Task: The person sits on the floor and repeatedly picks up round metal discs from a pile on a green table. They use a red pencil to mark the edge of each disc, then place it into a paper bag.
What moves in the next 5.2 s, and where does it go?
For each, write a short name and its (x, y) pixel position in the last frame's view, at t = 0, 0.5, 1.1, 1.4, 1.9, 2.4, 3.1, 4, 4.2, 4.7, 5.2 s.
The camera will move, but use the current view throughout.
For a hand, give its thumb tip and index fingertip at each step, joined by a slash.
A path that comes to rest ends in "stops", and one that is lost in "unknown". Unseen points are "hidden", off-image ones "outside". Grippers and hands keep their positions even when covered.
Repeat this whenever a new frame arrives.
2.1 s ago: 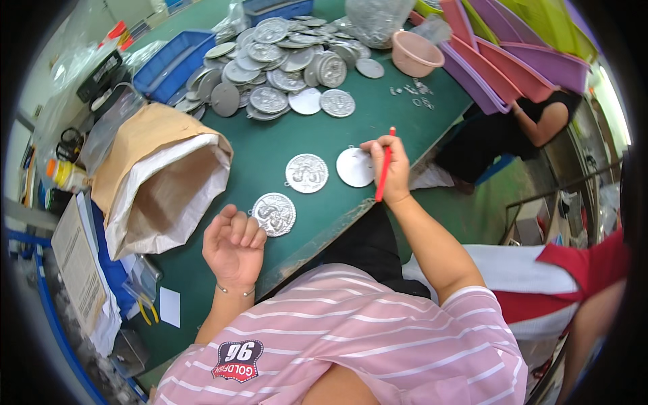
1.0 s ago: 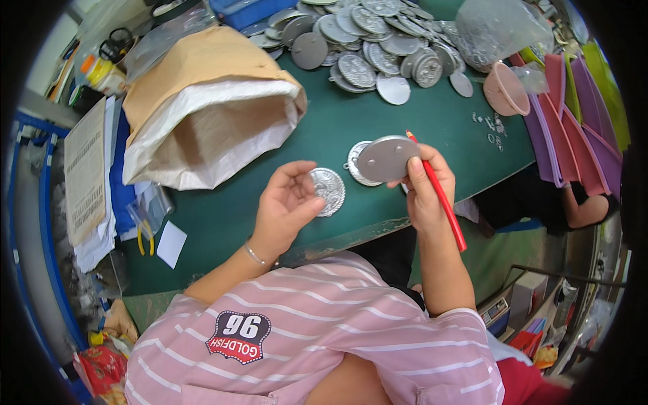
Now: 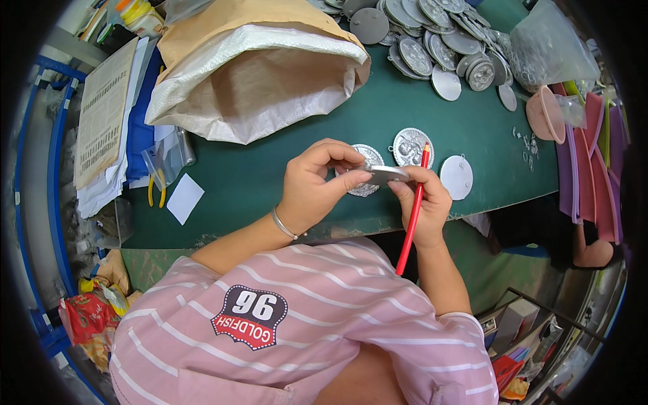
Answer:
red pencil: (415, 208) (423, 209) (412, 203) (395, 195) (403, 198) (390, 194) (395, 196) (427, 206) (427, 218) (433, 215) (438, 214)
embossed silver metal disc: (382, 174) (377, 186) (378, 172) (379, 160) (351, 159) (346, 155) (360, 163) (340, 158) (338, 157) (342, 162) (341, 164)
left hand: (363, 175)/(361, 161) (363, 175)/(361, 162) (370, 163)/(371, 142) (370, 172)/(366, 131) (321, 135)/(346, 119) (318, 136)/(339, 123) (350, 155)/(370, 148) (325, 135)/(360, 141) (326, 135)/(354, 138) (337, 143)/(355, 140) (343, 150)/(350, 132)
right hand: (391, 182)/(398, 172) (389, 190)/(397, 176) (391, 176)/(401, 171) (383, 165)/(395, 155) (361, 184)/(405, 157) (345, 190)/(390, 158) (354, 184)/(400, 163) (408, 178)/(403, 146) (384, 186)/(385, 184) (382, 171)/(384, 179) (388, 179)/(393, 184)

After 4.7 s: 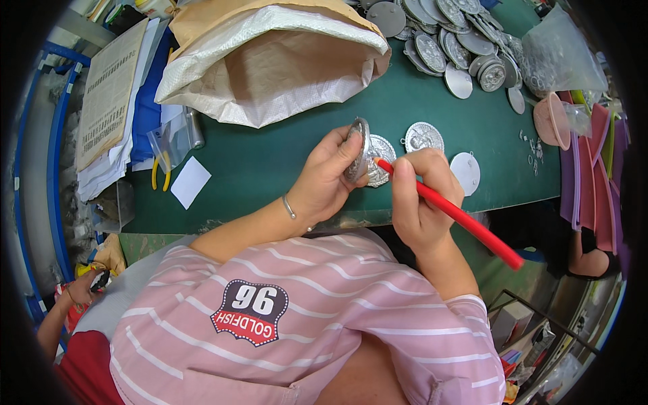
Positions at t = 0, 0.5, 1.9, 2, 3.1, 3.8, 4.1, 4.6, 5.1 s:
red pencil: (446, 208) (451, 207) (414, 225) (411, 225) (421, 192) (445, 181) (454, 173) (453, 187) (451, 187)
embossed silver metal disc: (357, 150) (356, 152) (344, 135) (343, 136) (355, 148) (378, 149) (392, 144) (394, 147) (383, 134)
left hand: (352, 131)/(369, 130) (359, 138)/(364, 122) (326, 119)/(354, 131) (326, 119)/(355, 131) (359, 143)/(346, 120) (366, 147)/(360, 121) (364, 148)/(371, 131) (362, 151)/(371, 131) (351, 138)/(356, 114)
right hand: (398, 161)/(399, 169) (404, 169)/(409, 175) (377, 188)/(381, 185) (375, 187)/(379, 184) (398, 153)/(402, 144) (408, 145)/(424, 139) (421, 141)/(434, 136) (420, 152)/(438, 150) (424, 157)/(436, 154)

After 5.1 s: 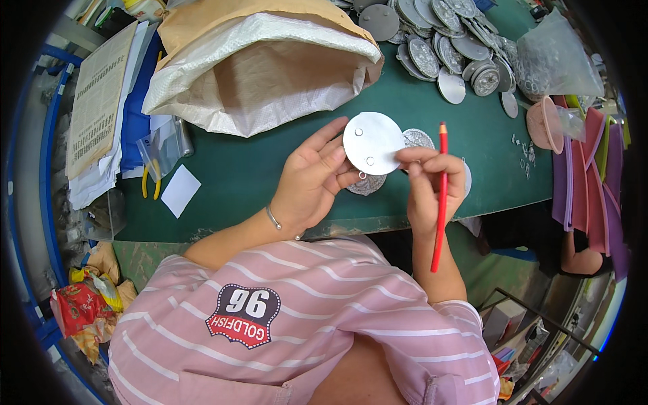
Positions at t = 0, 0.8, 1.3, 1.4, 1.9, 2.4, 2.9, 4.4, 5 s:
red pencil: (442, 196) (451, 187) (448, 201) (447, 199) (423, 196) (420, 186) (425, 199) (426, 191) (403, 189)
embossed silver metal disc: (374, 143) (370, 148) (368, 148) (368, 148) (366, 145) (374, 153) (391, 162) (349, 163) (359, 172)
left hand: (341, 146)/(347, 121) (351, 160)/(347, 132) unknown
right hand: (415, 166)/(428, 164) (441, 152)/(449, 126) (418, 165)/(421, 169) (417, 162)/(420, 166) (389, 169)/(415, 155) (388, 164)/(408, 149) (403, 171)/(426, 173) (407, 156)/(423, 160) (383, 172)/(401, 175)

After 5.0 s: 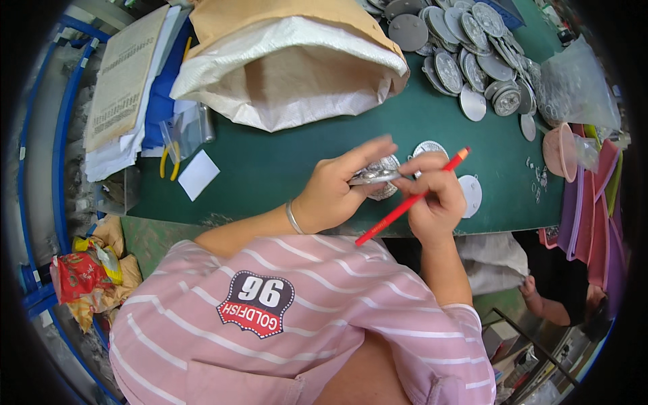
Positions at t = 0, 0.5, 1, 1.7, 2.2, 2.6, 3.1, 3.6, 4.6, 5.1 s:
red pencil: (414, 198) (396, 61) (469, 138) (400, 189) (419, 193) (431, 200) (427, 203) (426, 205) (435, 200) (421, 199)
embossed silver metal disc: (375, 177) (306, 22) hidden hidden hidden hidden hidden hidden hidden hidden
embossed silver metal disc: (382, 180) (382, 180) (382, 180) (386, 182) (396, 164) (390, 157) (388, 156) (389, 155) (385, 160) (377, 154)
brown paper bag with white lining: (290, 61) (284, 34) (301, 62) stops
left hand: (379, 180)/(386, 133) (296, 6)/outside (339, 40)/(340, 18) (380, 185)/(382, 152) (366, 124)/(408, 138) (357, 119)/(406, 132) (343, 111)/(403, 130) unknown
right hand: (397, 180)/(414, 185) (381, 48)/(407, 39) (453, 105)/(471, 113) (393, 180)/(408, 175) (411, 164)/(427, 171) (431, 164)/(441, 174) (424, 171)/(435, 179) (422, 174)/(433, 178) (411, 169)/(408, 159) (411, 162)/(408, 148)

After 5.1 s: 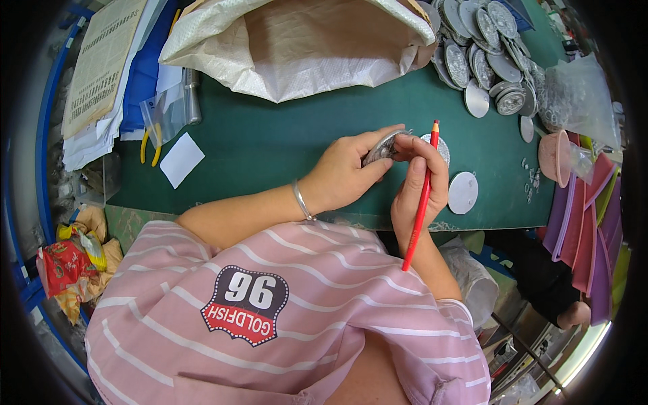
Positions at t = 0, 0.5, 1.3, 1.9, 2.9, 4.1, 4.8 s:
red pencil: (424, 196) (462, 207) (468, 213) (462, 208) (450, 215) (420, 196) (429, 205)
embossed silver metal disc: (385, 148) (388, 156) (390, 160) (386, 162) (382, 162) (398, 162) (398, 141)
left hand: (392, 162)/(401, 136) (389, 166)/(396, 147) (381, 165)/(390, 153) (386, 170)/(394, 156) (378, 166)/(388, 156) (377, 162)/(389, 148) (327, 86)/(412, 116)
right hand: (416, 157)/(414, 143) (446, 169)/(451, 146) (428, 171)/(429, 179) (417, 171)/(420, 178) (403, 176)/(409, 183) (404, 170)/(430, 179) (420, 171)/(443, 173)

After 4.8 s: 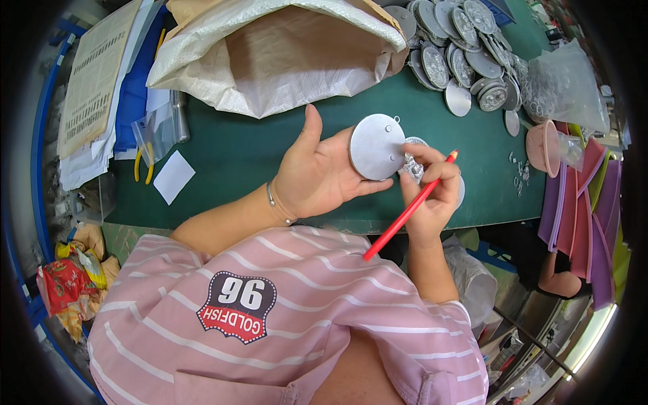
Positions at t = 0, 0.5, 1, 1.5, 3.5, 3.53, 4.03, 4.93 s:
red pencil: (412, 207) (417, 201) (414, 195) (406, 194) (413, 173) (412, 174) (449, 205) (440, 213)
embossed silver metal disc: (377, 147) (382, 154) (381, 156) (382, 163) hidden hidden hidden (296, 31)
embossed silver metal disc: (416, 148) (416, 148) (416, 148) (416, 148) (419, 161) (420, 161) (370, 167) (374, 183)
left hand: (305, 100)/(390, 122) (349, 127)/(388, 126) (344, 119)/(389, 129) (380, 186)/(393, 142) (356, 119)/(361, 101) (360, 124)/(364, 110) (347, 120)/(388, 131) (379, 200)/(401, 163)
right hand: (402, 174)/(424, 175) (403, 165)/(430, 170) (402, 161)/(425, 167) (398, 163)/(420, 169) (402, 176)/(432, 161) (399, 175)/(431, 160) (446, 164)/(429, 142) (410, 171)/(402, 181)

